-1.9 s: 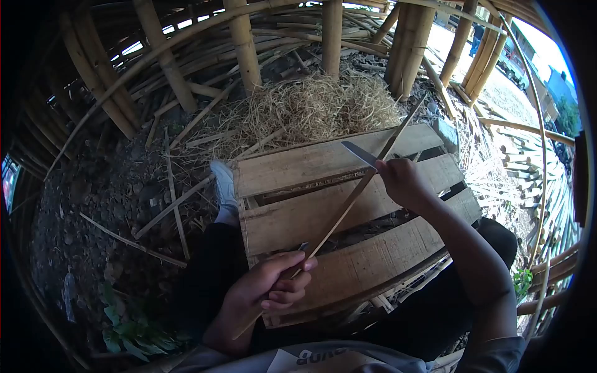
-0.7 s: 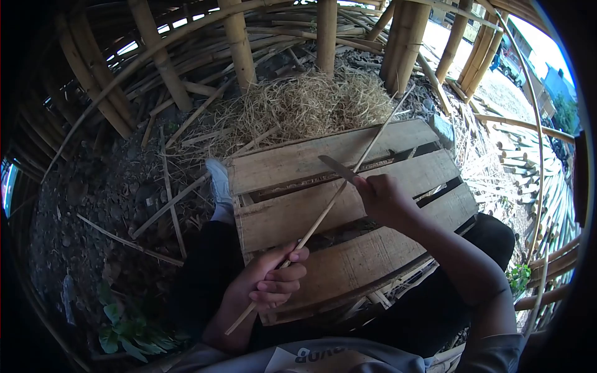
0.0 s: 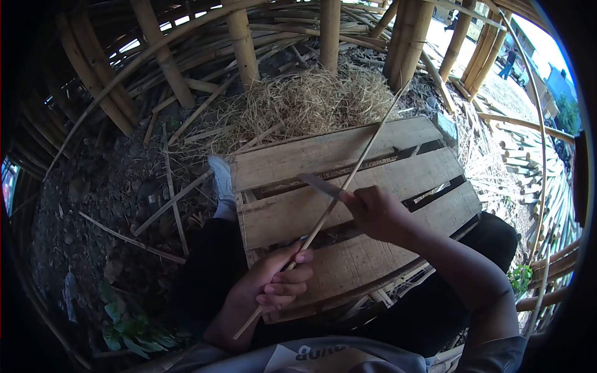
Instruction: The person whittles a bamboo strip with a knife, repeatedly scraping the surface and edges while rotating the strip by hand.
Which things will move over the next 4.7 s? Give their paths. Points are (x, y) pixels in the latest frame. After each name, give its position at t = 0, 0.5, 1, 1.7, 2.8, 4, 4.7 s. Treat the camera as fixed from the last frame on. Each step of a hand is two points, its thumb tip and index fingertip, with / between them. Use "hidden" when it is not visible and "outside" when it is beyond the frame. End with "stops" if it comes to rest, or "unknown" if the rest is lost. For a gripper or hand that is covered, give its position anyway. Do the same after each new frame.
knife with pink handle: (334, 192) (308, 226) (323, 205) (343, 175) (337, 177) (323, 201) (347, 184)
left hand: (296, 242)/(297, 262) (293, 241)/(297, 259) (298, 247)/(304, 266) (299, 243)/(301, 265) (294, 240)/(299, 258) (292, 242)/(299, 261) (313, 259)/(330, 271)
right hand: (346, 195)/(360, 215) (325, 224)/(344, 242) (335, 209)/(351, 222) (352, 178)/(363, 196) (350, 187)/(358, 201) (336, 206)/(349, 222) (337, 201)/(336, 216)

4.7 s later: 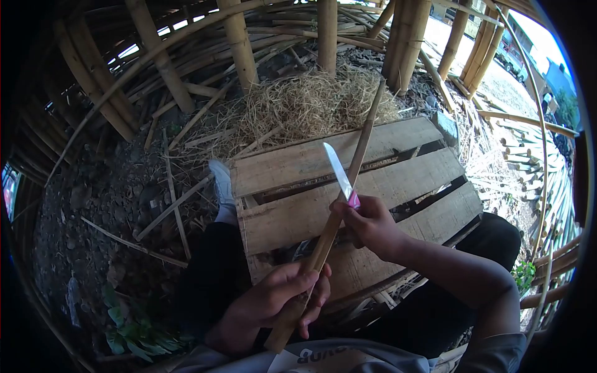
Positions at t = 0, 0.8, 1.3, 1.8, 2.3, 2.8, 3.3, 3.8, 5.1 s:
long bamboo strip: (341, 203) (356, 199) (352, 189) (354, 188) (353, 188) (348, 188) (345, 187) (340, 188) (338, 187)
knife with pink handle: (346, 186) (359, 188) (364, 166) (364, 168) (344, 203) (362, 163) (340, 190) (323, 209) (305, 239)
left hand: (312, 262)/(330, 274) (305, 260)/(327, 267) (298, 246)/(315, 261) (304, 247)/(316, 264) (303, 246)/(316, 263) (301, 247)/(318, 264) (297, 244)/(315, 261) (295, 247)/(316, 258) (293, 247)/(314, 247)
right hand: (336, 204)/(336, 219) (372, 200)/(377, 200) (377, 167)/(382, 177) (374, 174)/(381, 184) (356, 207)/(369, 219) (371, 169)/(381, 184) (353, 195)/(365, 209) (337, 216)/(350, 230) (318, 243)/(328, 257)

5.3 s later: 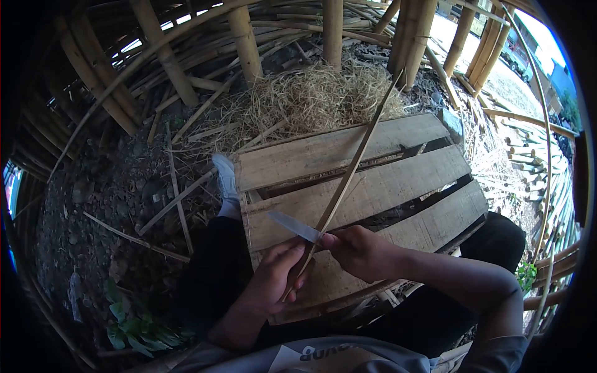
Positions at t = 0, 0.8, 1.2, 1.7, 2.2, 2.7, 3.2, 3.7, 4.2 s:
knife with pink handle: (311, 234) (338, 214) (341, 211) (349, 223) (366, 171) (367, 169) (374, 157) (393, 217) (387, 135)
right hand: (325, 234)/(333, 255) (321, 242)/(323, 240) (327, 243)/(325, 245) (332, 245)/(332, 249) (376, 205)/(388, 204) (384, 190)/(391, 189) (381, 176)/(387, 168) (406, 220)/(405, 205) (381, 163)/(392, 165)

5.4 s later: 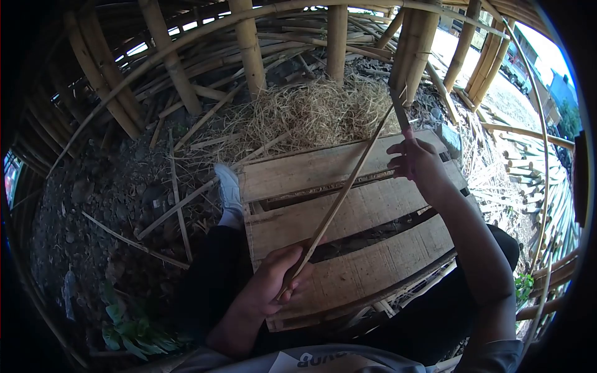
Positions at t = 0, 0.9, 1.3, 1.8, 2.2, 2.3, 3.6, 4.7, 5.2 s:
long bamboo strip: (347, 187) (360, 194) (357, 191) (351, 192) (352, 192) (348, 197) (346, 210) (345, 206) (347, 205)
knife with pink handle: (404, 124) (372, 166) (380, 158) (345, 185) (357, 173) (353, 174) (357, 182) (362, 186) (365, 173)
left hand: (298, 246)/(322, 242) (304, 254)/(325, 253) (300, 252)/(326, 249) (295, 253)/(325, 251) (296, 260)/(327, 255) (287, 266)/(320, 261) (306, 255)/(338, 265) (295, 249)/(328, 248) (298, 248)/(330, 249)
right hand: (407, 133)/(397, 141) (378, 174)/(388, 196) (384, 159)/(394, 181) (352, 187)/(365, 205) (363, 175)/(371, 192) (361, 181)/(370, 200) (352, 203)/(362, 211) (369, 195)/(377, 211) (370, 179)/(379, 196)

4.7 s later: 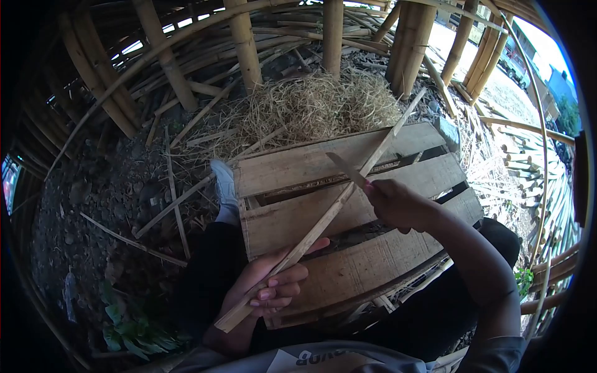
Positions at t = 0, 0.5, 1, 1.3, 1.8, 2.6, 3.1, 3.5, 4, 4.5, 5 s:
long bamboo strip: (341, 200) (344, 199) (340, 199) (338, 199) (336, 200) (335, 200) (348, 206) (363, 204) (355, 202) (346, 194) (341, 194)
knife with pink handle: (359, 180) (362, 166) (340, 188) (334, 195) (324, 211) (345, 181) (353, 179) (380, 164) (367, 175) (372, 159) (366, 164)
left hand: (291, 245)/(325, 244) (294, 244)/(327, 244) (290, 248)/(323, 244) (283, 244)/(315, 235) (286, 245)/(314, 234) (290, 240)/(316, 239) (307, 255)/(329, 280) (320, 273)/(362, 304) (313, 267)/(329, 286) (295, 248)/(304, 269) (287, 253)/(291, 270)
right hand: (367, 189)/(375, 205) (367, 173)/(376, 190) (350, 196)/(357, 204) (347, 203)/(355, 212) (335, 221)/(344, 232) (348, 186)/(356, 202) (345, 194)/(349, 212) (370, 177)/(364, 191) (357, 188)/(360, 207) (375, 164)/(383, 180) (370, 170)/(378, 186)

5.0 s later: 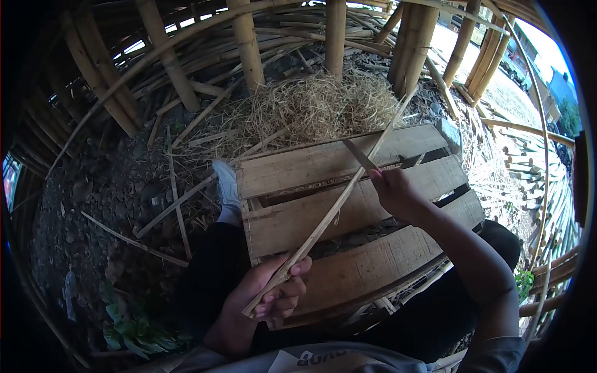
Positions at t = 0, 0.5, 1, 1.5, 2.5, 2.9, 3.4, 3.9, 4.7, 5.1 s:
knife with pink handle: (368, 166) (376, 155) (376, 153) (341, 192) (336, 202) (349, 182) (326, 218) (334, 202) (337, 200) (325, 215)
left hand: (290, 254)/(294, 271) (290, 248)/(294, 267) (292, 245)/(295, 260) (292, 245)/(294, 259) (289, 250)/(291, 263) (290, 248)/(293, 262) (291, 251)/(295, 268) (295, 249)/(300, 266) (295, 249)/(300, 267) (300, 251)/(310, 273)
right hand: (373, 172)/(380, 188) (384, 164)/(394, 184) (379, 167)/(390, 189) (354, 192)/(363, 207) (346, 206)/(357, 223) (356, 192)/(366, 209) (337, 226)/(346, 242) (344, 212)/(354, 226) (346, 210)/(355, 224) (327, 227)/(341, 246)

